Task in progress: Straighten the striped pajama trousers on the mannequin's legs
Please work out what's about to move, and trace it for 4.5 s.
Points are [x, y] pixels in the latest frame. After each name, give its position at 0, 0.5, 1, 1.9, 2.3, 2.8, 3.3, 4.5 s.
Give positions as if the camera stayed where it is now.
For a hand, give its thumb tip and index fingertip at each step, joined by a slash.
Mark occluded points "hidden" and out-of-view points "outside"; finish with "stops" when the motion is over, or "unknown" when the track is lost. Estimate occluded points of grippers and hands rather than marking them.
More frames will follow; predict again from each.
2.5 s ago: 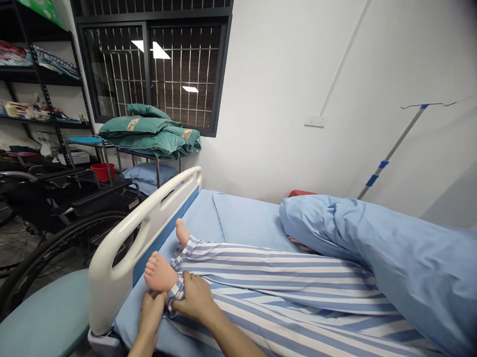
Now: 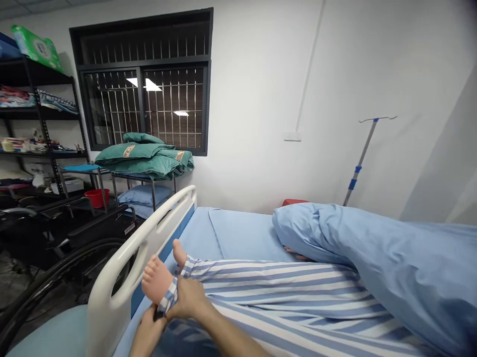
mannequin's left leg in striped pajamas: [276, 335] [265, 347] [281, 335] [285, 304] [264, 338] [265, 352] [272, 356] outside
left hand: [164, 315]/[168, 307] [164, 330]/[164, 329] [167, 297]/[166, 282] [181, 256]/[184, 241] [159, 326]/[163, 317] [161, 336]/[162, 325] [156, 342]/[158, 332] [142, 346]/[144, 336]
right hand: [167, 322]/[176, 288] [170, 336]/[178, 306] [168, 312]/[177, 282] [188, 258]/[190, 240] [167, 330]/[176, 298] [169, 336]/[177, 308] [166, 347]/[176, 311] [162, 354]/[175, 316]

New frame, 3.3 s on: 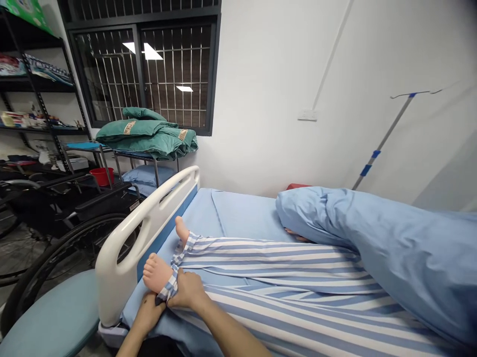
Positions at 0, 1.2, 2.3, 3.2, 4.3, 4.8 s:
mannequin's left leg in striped pajamas: [265, 317] [266, 320] [278, 318] stops
mannequin's right leg in striped pajamas: [272, 263] [272, 263] [272, 263] [272, 263] [289, 222] [288, 225]
left hand: [161, 301]/[163, 294] [148, 303]/[150, 296] [153, 309]/[153, 313] [203, 247]/[209, 237] [236, 247]/[233, 239] [235, 252]/[233, 244]
right hand: [169, 306]/[179, 277] [166, 311]/[177, 282] [227, 301]/[226, 288] [253, 279]/[251, 280] [287, 238]/[287, 236] [285, 240]/[285, 236]

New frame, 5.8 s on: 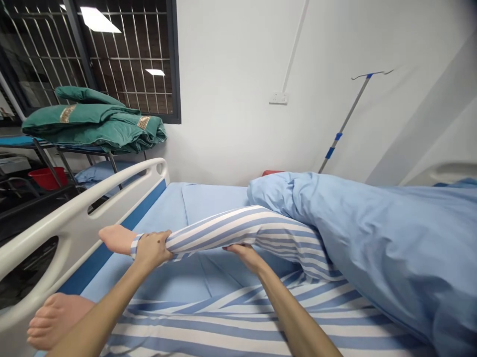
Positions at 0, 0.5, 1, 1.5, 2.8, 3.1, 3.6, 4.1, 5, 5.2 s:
mannequin's right leg in striped pajamas: [246, 226] [252, 223] [240, 241] [246, 227] [242, 243] [238, 245] [236, 249] [229, 258] stops
left hand: [170, 250]/[171, 237] [190, 258]/[187, 249] [152, 242]/[160, 231] [164, 243]/[167, 230] [152, 246]/[158, 234] [153, 242]/[160, 231] [157, 252]/[163, 241] [156, 257]/[165, 239] outside/[141, 321] outside/[141, 319]
right hand: [229, 246]/[227, 243] [239, 244]/[238, 240] [218, 263]/[213, 258] [228, 245]/[225, 238] [218, 260]/[217, 260] [215, 265]/[211, 264] [212, 277]/[214, 279] [212, 281]/[214, 281] [212, 310]/[202, 295] [215, 311]/[209, 294]

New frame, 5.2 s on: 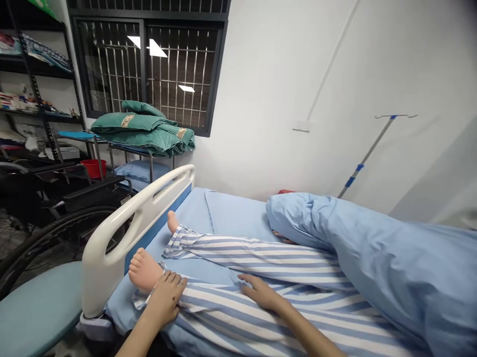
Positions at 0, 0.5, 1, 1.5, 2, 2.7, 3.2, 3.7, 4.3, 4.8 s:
mannequin's left leg in striped pajamas: [250, 319] [250, 319] [260, 314] [294, 294] [310, 281] [272, 303] [282, 288] [296, 281] [276, 305] [270, 307]
left hand: [174, 306]/[186, 283] [169, 300]/[183, 282] [168, 299]/[182, 280] [195, 274]/[203, 260] [224, 301]/[226, 283] [175, 268]/[192, 257] [194, 280]/[204, 263] [215, 302]/[220, 283] [176, 280]/[193, 264] [174, 289]/[189, 272]

